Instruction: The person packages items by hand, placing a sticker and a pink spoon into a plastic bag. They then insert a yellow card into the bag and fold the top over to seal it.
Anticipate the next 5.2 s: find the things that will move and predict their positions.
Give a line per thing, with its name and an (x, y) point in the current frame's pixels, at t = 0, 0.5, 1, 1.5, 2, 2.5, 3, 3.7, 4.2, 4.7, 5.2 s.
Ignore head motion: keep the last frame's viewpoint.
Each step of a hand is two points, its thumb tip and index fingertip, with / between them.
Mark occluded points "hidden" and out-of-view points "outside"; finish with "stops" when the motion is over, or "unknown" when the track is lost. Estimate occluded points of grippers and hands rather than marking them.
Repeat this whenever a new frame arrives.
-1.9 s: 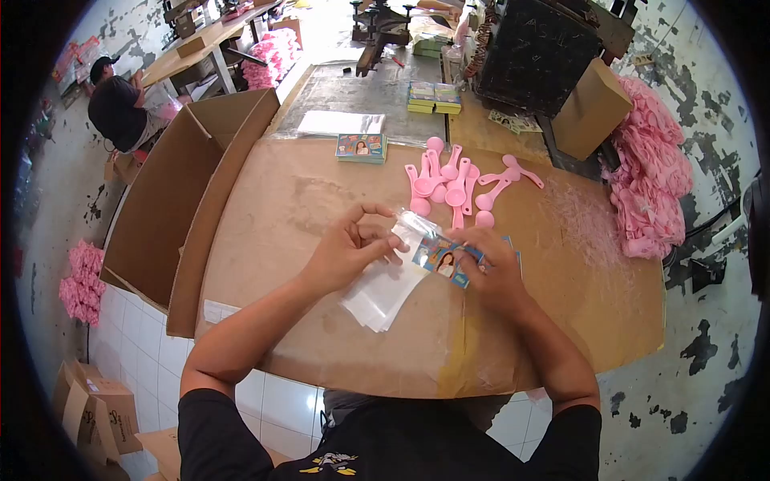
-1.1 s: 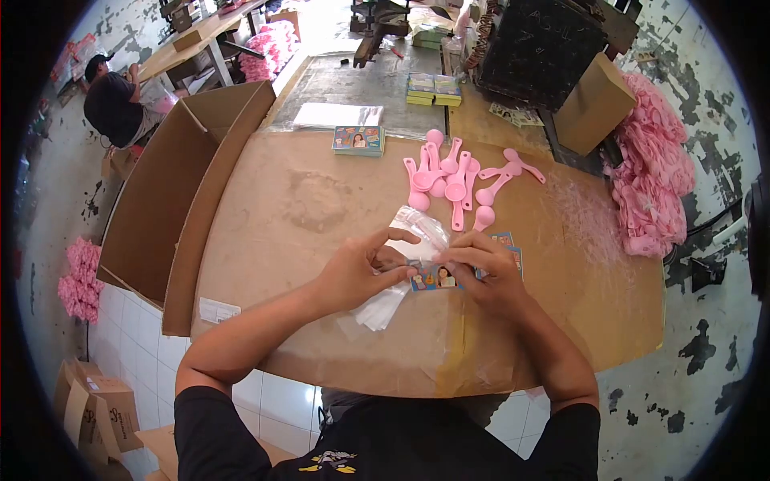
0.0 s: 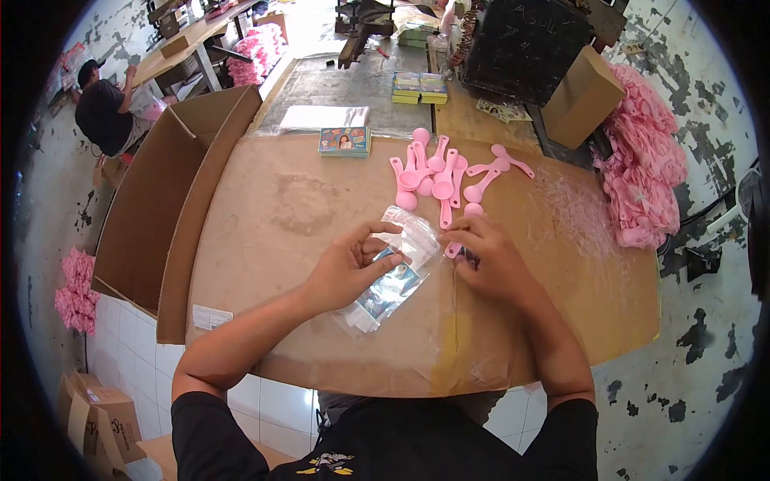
clear plastic bag: (385, 289) (387, 300) (385, 310) (392, 311) (427, 279) (405, 307) (396, 309) (410, 282) (410, 283) (416, 282) (416, 285)
blue picture card with yellow back: (387, 284) (394, 297) (390, 308) (394, 302) (430, 287) (406, 315) (399, 310) (411, 288) (410, 286) (416, 282) (416, 285)
pink plastic spoon: (463, 233) (459, 240) (427, 260) (389, 330) (414, 286) (385, 314) (364, 333) (403, 321) (406, 316) stops
left hand: (398, 261)/(400, 231) (406, 276)/(410, 246) (406, 270)/(417, 255) (410, 287)/(425, 268) (416, 310)/(428, 254) (397, 284)/(403, 252) (403, 279)/(411, 249) (393, 251)/(398, 218) (391, 249)/(391, 218) (395, 251)/(401, 243) (398, 253)/(405, 243)
right hand: (460, 256)/(450, 235) (477, 225)/(478, 193) (452, 252)/(450, 215) (439, 282)/(428, 275) (455, 261)/(451, 249) (417, 271)/(412, 254) (436, 243)/(439, 234) (602, 218)/(605, 190) (421, 272)/(413, 242) (433, 256)/(427, 244) (435, 254)/(428, 245)

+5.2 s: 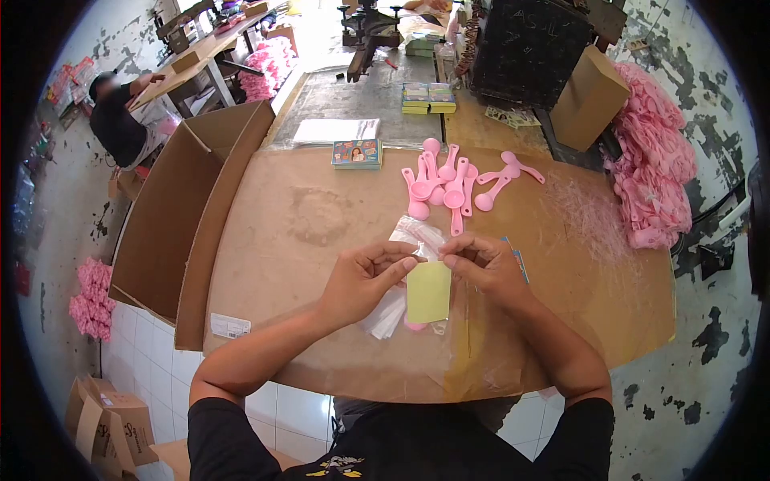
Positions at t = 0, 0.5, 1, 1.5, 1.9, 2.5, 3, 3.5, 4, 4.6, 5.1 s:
clear plastic bag: (428, 292) (430, 289) (427, 290) (431, 281) (427, 267) (426, 276) (420, 273) (418, 271) (429, 265) (398, 234) (192, 221)
blue picture card with yellow back: (428, 292) (430, 287) (427, 287) (433, 277) (428, 262) (428, 274) (422, 270) (420, 267) (432, 261) (399, 223) hidden
pink plastic spoon: (416, 319) (415, 313) (415, 314) (419, 303) (412, 294) (406, 296) (401, 298) (400, 296) (394, 282) (387, 267) hidden
left hand: (410, 262)/(417, 251) (405, 263)/(416, 255) (407, 265)/(417, 258) (406, 266)/(406, 218) (416, 283)/(407, 221) (415, 293)/(414, 231) (409, 281)/(410, 226) (410, 282)/(410, 225) (416, 283)/(410, 228) (368, 225)/(374, 215) (332, 188)/(341, 184)
right hand: (447, 262)/(440, 253) (457, 262)/(447, 252) (452, 268)/(445, 259) (457, 260)/(452, 251) (451, 271)/(451, 251) (446, 276)/(448, 269) (448, 285)/(450, 280) (446, 290)/(447, 286) (442, 267)/(455, 225) (461, 250)/(459, 226) (492, 251)/(491, 227)

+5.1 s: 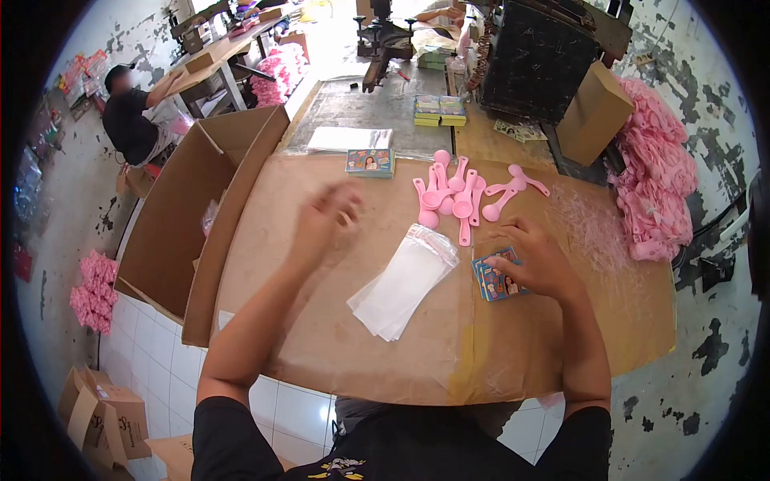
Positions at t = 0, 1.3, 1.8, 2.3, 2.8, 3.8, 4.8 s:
clear plastic bag: (405, 280) (399, 281) (395, 281) (396, 294) (405, 282) (404, 301) (407, 280)
blue picture card with yellow back: (500, 279) (446, 275) (450, 263) (451, 260) (465, 242) (445, 275) (407, 277)
left hand: (348, 193)/(356, 190) (402, 258)/(401, 253) (406, 254)/(410, 236) (413, 271)/(421, 255) (415, 262)/(419, 250) (424, 283)/(430, 259) (414, 265)/(421, 248)
right hand: (498, 259)/(498, 236) (465, 286)/(454, 273) (471, 274)/(459, 250) (468, 269)/(462, 250) (480, 252)/(479, 234) (460, 267)/(461, 246) (536, 197)/(534, 179)

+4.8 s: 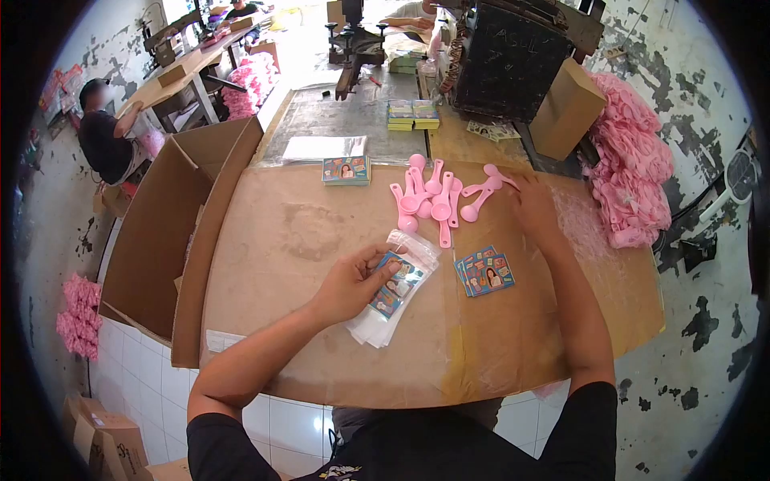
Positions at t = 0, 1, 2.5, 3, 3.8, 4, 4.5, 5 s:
clear plastic bag: (392, 286) (387, 277) (418, 288) (422, 296) (405, 315) (411, 307) (402, 291) (404, 292)
blue picture card with yellow back: (395, 284) (386, 273) (420, 281) (424, 303) (406, 322) (413, 311) (402, 295) (404, 296)
pink plastic spoon: (503, 178) (422, 232) (425, 291) (408, 284) hidden hidden hidden hidden
left hand: (397, 270)/(403, 253) (392, 261)/(393, 240) (406, 284)/(412, 247) (408, 287)/(423, 264) (406, 292)/(409, 267) (400, 280)/(412, 257) (385, 257)/(395, 232) (385, 254)/(396, 236)
right hand: (513, 195)/(510, 177) (447, 228)/(436, 221) (442, 269)/(432, 266) (444, 259)/(434, 247) (419, 268)/(422, 260) (468, 219)/(473, 211) (580, 224)/(580, 210) (572, 220)/(567, 214)

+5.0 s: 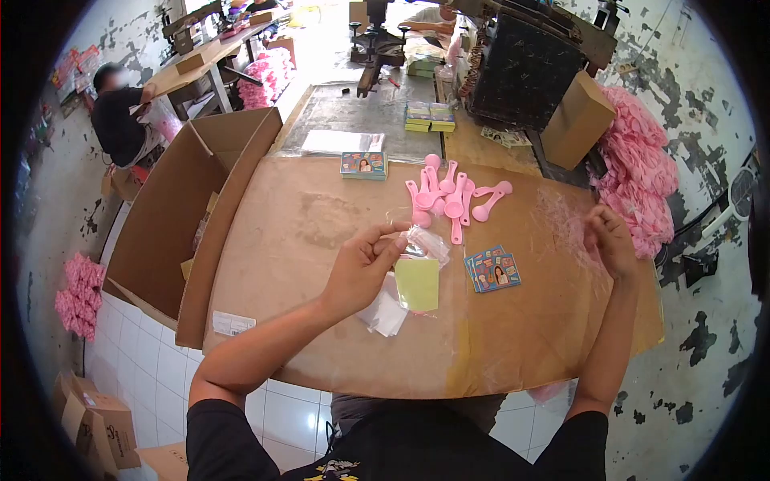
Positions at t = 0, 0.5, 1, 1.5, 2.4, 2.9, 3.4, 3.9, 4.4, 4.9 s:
clear plastic bag: (417, 280) (425, 277) (429, 280) (431, 281) (430, 287) (429, 281) (408, 237) hidden hidden hidden
blue picture card with yellow back: (417, 284) (425, 279) (429, 281) (431, 283) (430, 285) (429, 279) (407, 229) hidden hidden hidden
pink plastic spoon: hidden (428, 305) hidden hidden (426, 311) (426, 307) (410, 268) hidden hidden hidden
left hand: (402, 242)/(413, 227) (410, 250)/(420, 246) (414, 253)/(420, 243) (413, 257)/(422, 250) (412, 259)/(420, 254) (407, 256)/(416, 248) (382, 231)/(385, 223) (372, 217)/(371, 199) (392, 242)/(393, 220) (395, 246)/(395, 225)
right hand: (578, 225)/(574, 219) (591, 207)/(572, 208) (447, 263)/(439, 248) (449, 258)/(442, 250) (450, 263)/(443, 256) (445, 275)/(434, 245) (463, 244)/(453, 232) (552, 198)/(529, 219) (591, 199)/(580, 201) (556, 221)/(556, 206)

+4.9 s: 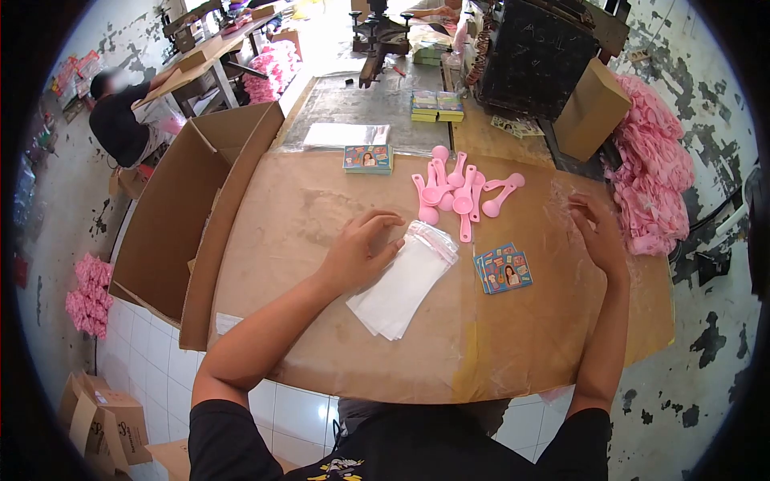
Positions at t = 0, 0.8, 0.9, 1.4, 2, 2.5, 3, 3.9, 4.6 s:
clear plastic bag: (403, 279) (403, 279) (403, 279) (398, 276) (400, 277) (396, 285) (400, 284) (402, 298) (401, 277)
blue picture card with yellow back: (505, 271) (505, 267) (505, 265) (440, 265) (451, 229) (437, 256) (437, 258) (409, 290) (403, 272)
pink plastic spoon: (464, 192) (464, 192) (464, 192) (464, 192) (464, 192) (464, 192) (464, 192) (464, 192) (468, 236)
left hand: (400, 246)/(399, 224) (401, 250)/(397, 236) (401, 250)/(398, 238) (385, 232)/(387, 222) (404, 245)/(403, 224) (408, 262)/(414, 236) (412, 272)/(421, 244) (414, 263)/(420, 242) (411, 252)/(416, 230)
right hand: (571, 218)/(570, 202) (515, 262)/(518, 251) (515, 263)/(517, 253) (450, 268)/(443, 256) (467, 236)/(463, 214) (451, 250)/(445, 231) (450, 248)/(453, 228) (449, 272)/(439, 268) (497, 230)/(486, 226)

